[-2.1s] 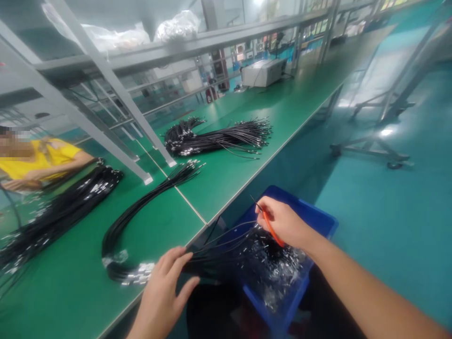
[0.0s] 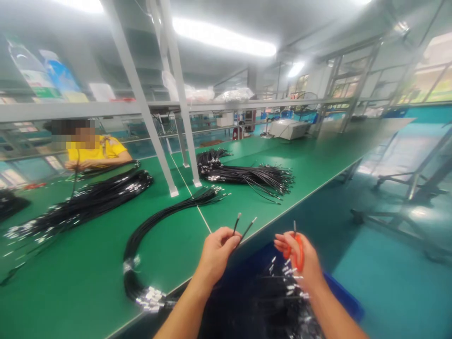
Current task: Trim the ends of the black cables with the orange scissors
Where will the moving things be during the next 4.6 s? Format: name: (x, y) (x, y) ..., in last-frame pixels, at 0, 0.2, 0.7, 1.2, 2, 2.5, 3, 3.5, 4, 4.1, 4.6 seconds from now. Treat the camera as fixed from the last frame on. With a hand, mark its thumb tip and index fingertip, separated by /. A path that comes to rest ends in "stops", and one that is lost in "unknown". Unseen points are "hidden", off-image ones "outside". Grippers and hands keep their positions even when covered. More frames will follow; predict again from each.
orange scissors: (299, 249) (309, 253) (269, 297) (237, 276) (263, 276) (271, 282) (272, 283) (269, 287) (278, 281) stops
black cable with white tips: (239, 240) (243, 244) (228, 252) (204, 232) (239, 260) (243, 262) (247, 275) (246, 269) (251, 271) (249, 271) (248, 267)
left hand: (239, 236)/(242, 239) (243, 244)/(248, 246) (231, 229)/(230, 233) (203, 197)/(203, 197) (243, 262)/(242, 254) (248, 275)/(241, 282) (251, 281)/(242, 288) (248, 264)/(248, 273) (256, 263)/(249, 268) (255, 261)/(250, 265) (243, 265)/(250, 259)
right hand: (281, 231)/(288, 232) (285, 236)/(295, 231) (248, 275)/(253, 263) (224, 265)/(231, 265) (243, 254)/(250, 253) (249, 259)/(258, 254) (250, 261)/(258, 260) (252, 265)/(257, 262) (258, 261)/(259, 263) (258, 260)/(259, 263) (259, 262)/(262, 258)

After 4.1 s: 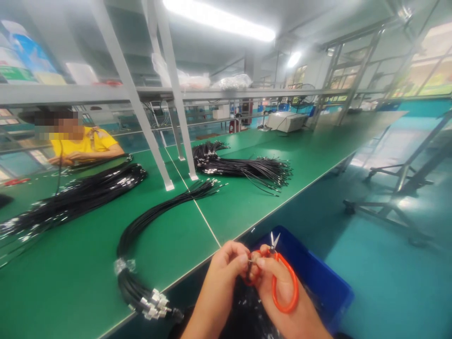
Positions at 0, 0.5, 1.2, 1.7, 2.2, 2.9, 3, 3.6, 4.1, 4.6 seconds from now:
orange scissors: (278, 273) (277, 272) (270, 272) (260, 280) (260, 304) (253, 293) (253, 293) (259, 299) (259, 293) (262, 289)
black cable with white tips: (249, 266) (248, 261) (244, 261) (242, 260) (232, 252) (240, 257) (240, 257) (239, 256) (243, 259) (246, 257)
left hand: (254, 254)/(249, 258) (242, 258)/(249, 252) (247, 264)/(243, 273) (246, 265)/(241, 273) (235, 254)/(234, 258) (243, 263)/(242, 270) (243, 263)/(242, 271) (241, 259)/(241, 265) (244, 263)/(244, 269) (246, 261)/(245, 266)
right hand: (257, 254)/(258, 256) (259, 255)/(262, 251) (249, 249)/(256, 249) (250, 257)/(249, 257) (239, 300)/(242, 282) (233, 291)/(243, 283) (234, 293)/(244, 285) (234, 304)/(248, 294) (237, 288)/(248, 285) (249, 280)/(256, 276)

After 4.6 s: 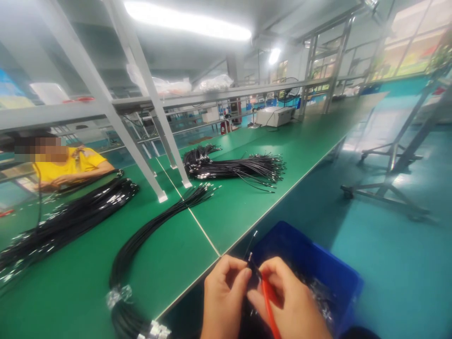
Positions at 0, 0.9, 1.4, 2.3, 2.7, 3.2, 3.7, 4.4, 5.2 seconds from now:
orange scissors: (267, 298) (270, 284) (274, 277) (287, 283) (294, 290) (283, 293) (286, 289) (274, 295) (271, 302)
black cable with white tips: (248, 264) (248, 270) (246, 269) (255, 271) (262, 281) (254, 279) (248, 273) (255, 273) (243, 275)
left hand: (248, 268)/(248, 273) (253, 273)/(250, 282) (248, 272)/(245, 278) (251, 275)/(253, 284) (252, 282)/(265, 295) (251, 281)/(253, 294) (251, 281)/(243, 287) (248, 278)/(255, 289) (248, 280)/(239, 283)
right hand: (253, 289)/(260, 283) (249, 271)/(259, 255) (250, 257)/(260, 247) (266, 267)/(273, 255) (266, 266)/(275, 258) (259, 278)/(268, 263) (258, 279)/(267, 265) (260, 272)/(266, 266) (267, 306)/(258, 305)

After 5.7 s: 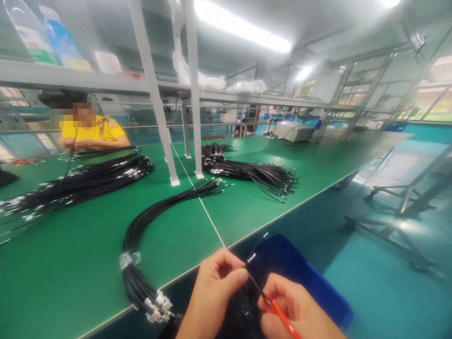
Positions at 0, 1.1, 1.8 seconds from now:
orange scissors: (275, 308) hidden (301, 322)
tied bundle of black cables: (130, 262) (130, 262) (227, 238)
black cable with white tips: (246, 264) (241, 246) hidden
left hand: (251, 270)/(240, 272) (253, 233)/(246, 234) (238, 227)/(228, 226)

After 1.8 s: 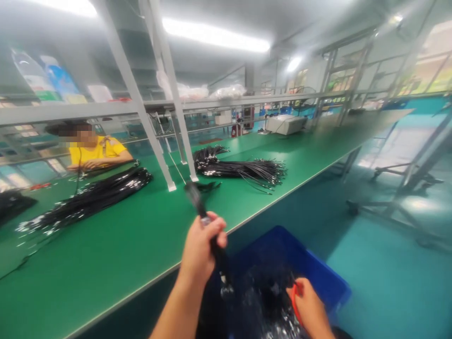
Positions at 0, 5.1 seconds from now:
tied bundle of black cables: (207, 226) (135, 240)

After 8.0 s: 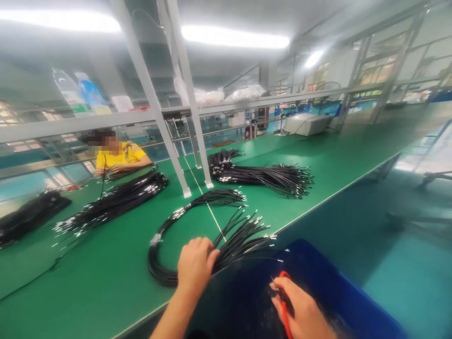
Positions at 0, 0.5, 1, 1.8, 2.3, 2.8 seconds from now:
orange scissors: (284, 303) (322, 325) (323, 325) (327, 326) (324, 323) (315, 319)
black cable with white tips: hidden (247, 254) (266, 251) (287, 304) (285, 304) (280, 289)
left hand: (215, 251)/(213, 255) (236, 257)/(235, 261) (259, 264)/(264, 255) (279, 303)/(283, 314) (288, 309)/(281, 317) (283, 287)/(280, 302)
right hand: (274, 295)/(269, 289) (300, 306)/(303, 302) unknown

